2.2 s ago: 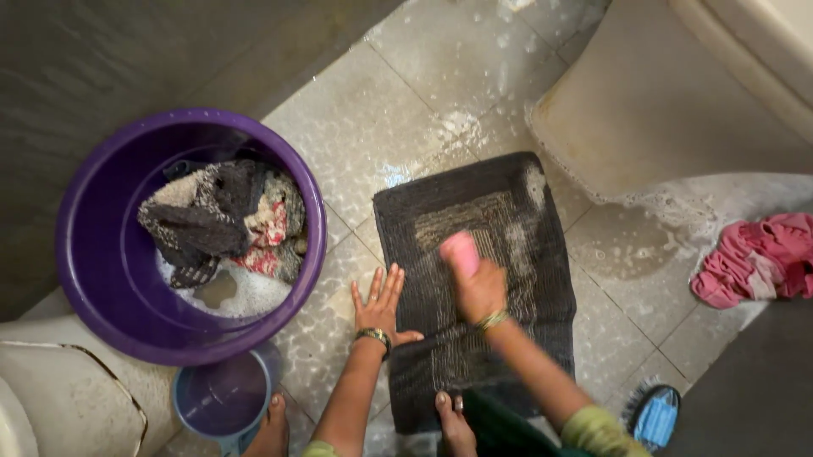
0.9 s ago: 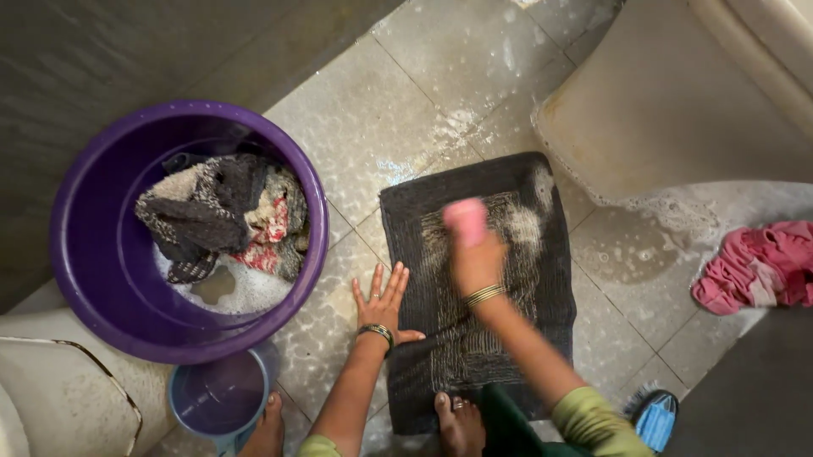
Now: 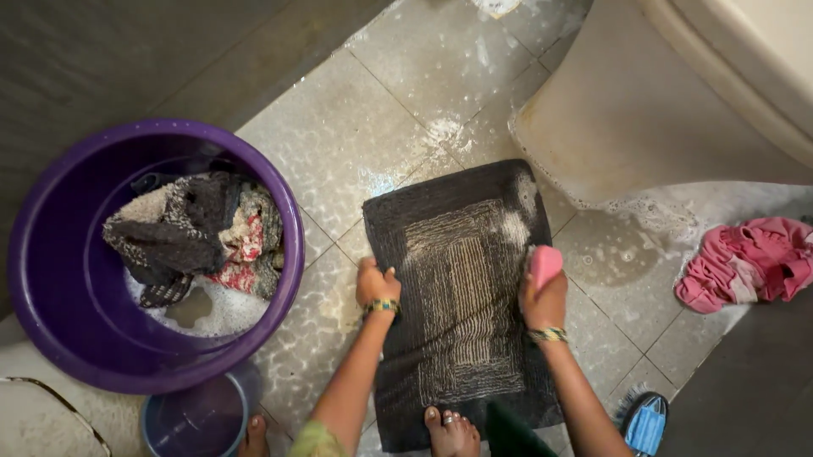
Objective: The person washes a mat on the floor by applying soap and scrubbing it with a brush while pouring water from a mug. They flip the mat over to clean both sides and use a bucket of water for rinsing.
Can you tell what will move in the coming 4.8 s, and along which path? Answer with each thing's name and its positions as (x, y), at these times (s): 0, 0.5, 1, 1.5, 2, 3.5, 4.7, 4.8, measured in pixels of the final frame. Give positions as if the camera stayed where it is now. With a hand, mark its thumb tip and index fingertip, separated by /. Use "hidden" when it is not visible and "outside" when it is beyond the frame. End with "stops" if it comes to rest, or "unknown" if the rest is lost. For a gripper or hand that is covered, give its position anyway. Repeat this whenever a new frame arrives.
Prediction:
pink scrub brush: (545, 267) (515, 260) (503, 263) (526, 263) (532, 260) (483, 307) (561, 325) (554, 328)
left hand: (389, 269)/(372, 261) (410, 310)/(395, 257) (409, 354)/(392, 280) (404, 355)/(391, 278) (401, 360)/(386, 282) (412, 370)/(401, 302) (421, 366)/(405, 298) (420, 366)/(404, 298)
right hand: (534, 274)/(555, 271) (501, 273)/(525, 258) (489, 282)/(494, 250) (511, 280)/(520, 251) (519, 271)/(525, 244) (470, 317)/(486, 320) (543, 340)/(553, 316) (534, 339)/(547, 319)

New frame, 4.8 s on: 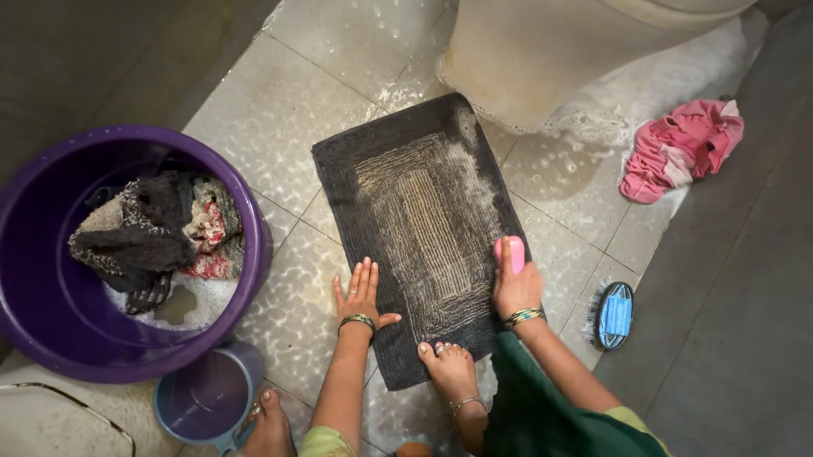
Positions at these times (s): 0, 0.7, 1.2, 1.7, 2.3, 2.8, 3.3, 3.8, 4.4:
dark grey mat with beige centre: (423, 234) (423, 234) (423, 234) (423, 234) (397, 210) (390, 218) (439, 272) (400, 293) (365, 9)
pink scrub brush: (511, 255) (465, 250) (511, 214) (533, 300) (460, 258) (488, 323) (638, 300) (704, 253) hidden
left hand: (402, 322)/(374, 264) (403, 326)/(375, 269) (396, 323)/(376, 268) (384, 350)/(358, 312) (433, 281)/(425, 258) (412, 209)/(423, 228) (406, 192)/(422, 234) (238, 164)/(316, 190) outside/(235, 92)
right hand: (495, 269)/(503, 249) (467, 270)/(470, 270) (503, 224)/(523, 203) (513, 310)/(545, 300) (449, 259)/(448, 235) (497, 327)/(465, 301) (678, 332)/(610, 235) (678, 300)/(665, 199) unknown

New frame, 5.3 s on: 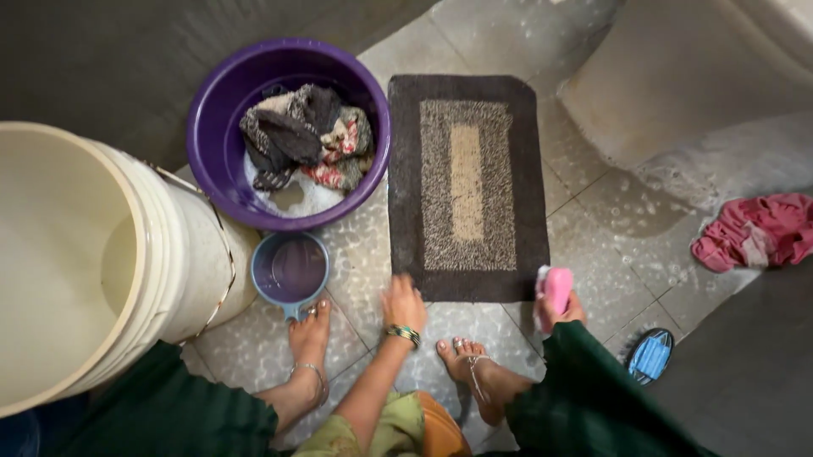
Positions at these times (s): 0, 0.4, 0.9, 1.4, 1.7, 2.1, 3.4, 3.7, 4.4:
pink scrub brush: (555, 293) (537, 273) (461, 253) (490, 267) (516, 283) (534, 266) (567, 354) stops
blue and black oval brush: (649, 355) (649, 355) (649, 355) (649, 355) (649, 355) (649, 355) (545, 260) (501, 242) (467, 212)
blue plastic mug: (290, 268) (290, 268) (390, 260) (292, 266) (286, 269) (286, 269) (286, 269) (328, 267) (426, 236)
left hand: (414, 295)/(406, 287) (321, 298)/(318, 287) (387, 300)/(382, 301) (315, 311)/(305, 295) (379, 295)/(388, 263) (435, 287)/(440, 256) (323, 306)/(328, 279) (326, 314)/(330, 309) (460, 282)/(459, 282)
right hand: (539, 296)/(553, 288) (523, 281)/(540, 274) (455, 249)/(453, 253) (480, 281)/(499, 273) (506, 287)/(539, 273) (523, 278)/(556, 267) (553, 263)/(563, 242) (488, 258)/(514, 220) (467, 228)/(484, 194)

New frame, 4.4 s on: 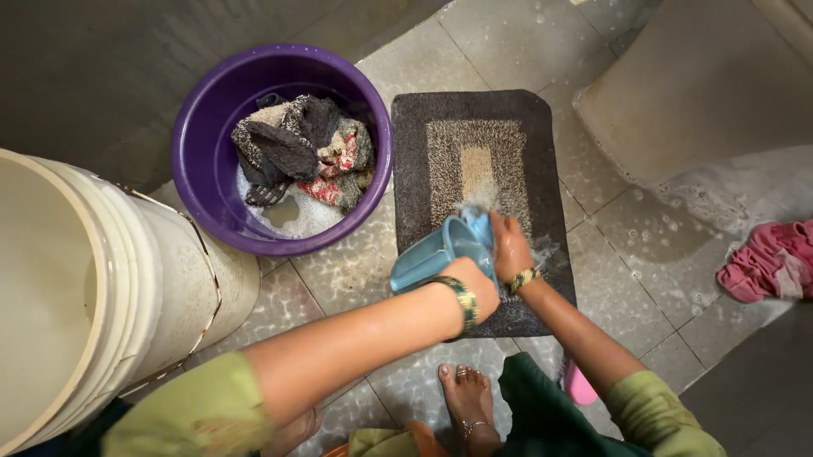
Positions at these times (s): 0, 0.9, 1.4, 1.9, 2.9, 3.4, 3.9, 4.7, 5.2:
blue and black oval brush: (479, 226) (493, 231) (498, 185) (475, 136) (605, 290) (706, 358) (684, 389) stops
blue plastic mug: (438, 260) (343, 279) (341, 283) (342, 285) (347, 282) (339, 277) (418, 296) (49, 218) (117, 289)
left hand: (473, 307)/(471, 305) (333, 325)/(335, 321) (331, 326)/(343, 318) (332, 329)/(344, 320) (335, 326)/(354, 311) (327, 316)/(349, 302) (389, 323)/(418, 318) (65, 310)/(79, 257) (107, 288)/(115, 256)
right hand: (478, 242)/(497, 207) (486, 254)/(514, 215) (481, 214)/(502, 183) (469, 160)/(492, 127) (615, 304)/(588, 285) (707, 372)/(689, 357) (647, 376)/(621, 368) (486, 241)/(508, 255) (584, 312)/(582, 299)

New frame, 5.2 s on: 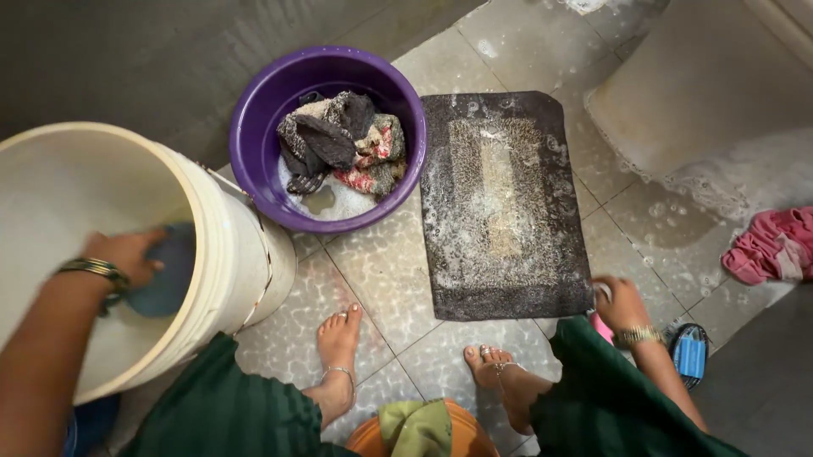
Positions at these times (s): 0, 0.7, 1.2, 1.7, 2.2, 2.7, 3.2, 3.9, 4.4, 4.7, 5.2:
pink scrub brush: (602, 329) (607, 332) (609, 321) (614, 307) (544, 270) (570, 265) (567, 255) (515, 255) (532, 255) (604, 253) (677, 233)
blue plastic mug: (165, 269) (179, 245) (94, 264) (167, 268) (380, 293) (332, 284) (334, 296) stops
left hand: (157, 268)/(162, 239) (216, 275)/(213, 260) (123, 309)/(109, 286) (156, 381)/(199, 336) (357, 331)/(361, 329) (346, 325)/(347, 298) (463, 274)/(468, 247) (451, 306)/(467, 287) (451, 308)/(467, 289) (457, 300)/(467, 290) (468, 304)/(468, 303)
right hand: (596, 289)/(592, 278) (487, 354)/(504, 346) (481, 352)/(496, 340) (600, 302)/(623, 297) (538, 285)/(556, 266) (566, 280)/(583, 251) (564, 270)/(569, 245) (513, 267)/(518, 259) (526, 274)/(525, 260) (592, 270)/(598, 247) (686, 249)/(691, 214)

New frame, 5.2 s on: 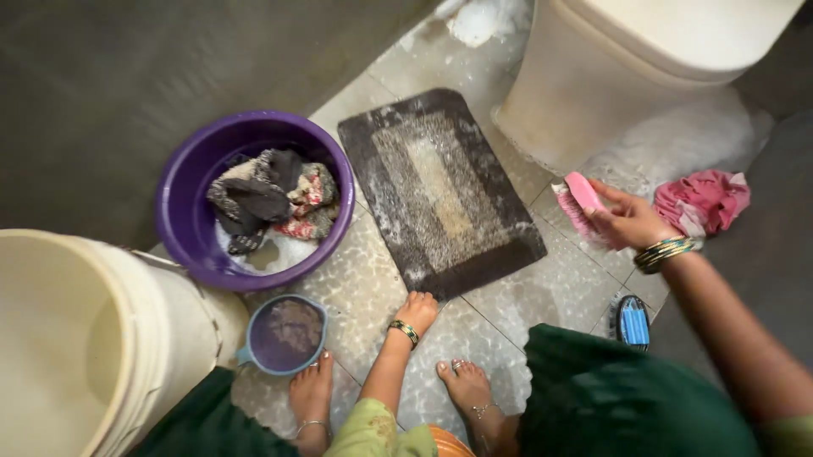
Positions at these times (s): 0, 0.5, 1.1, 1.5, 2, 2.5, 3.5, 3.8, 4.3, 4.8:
dark grey mat with beige centre: (440, 190) (438, 216) (445, 222) (445, 234) (435, 229) (452, 218) (444, 243) stops
pink scrub brush: (581, 204) (569, 198) (566, 213) (566, 240) (606, 250) (575, 230) (508, 231) (533, 246) (486, 238) (504, 220)
left hand: (428, 310)/(428, 309) (421, 326)/(423, 316) (405, 322)/(398, 310) (395, 280)/(381, 257) (408, 233)/(404, 208) (413, 224)/(406, 202) (377, 329)/(365, 315) (293, 309)/(292, 308) (392, 252)/(405, 252) (296, 291)/(300, 295)
right hand: (591, 216)/(590, 186) (614, 192)/(574, 157) (609, 230)/(570, 193) (599, 262)/(567, 221) (633, 276)/(603, 225) (597, 257)/(577, 208) (539, 251)/(515, 210) (560, 264)/(538, 225) (501, 268)/(483, 229) (512, 255)/(489, 208)

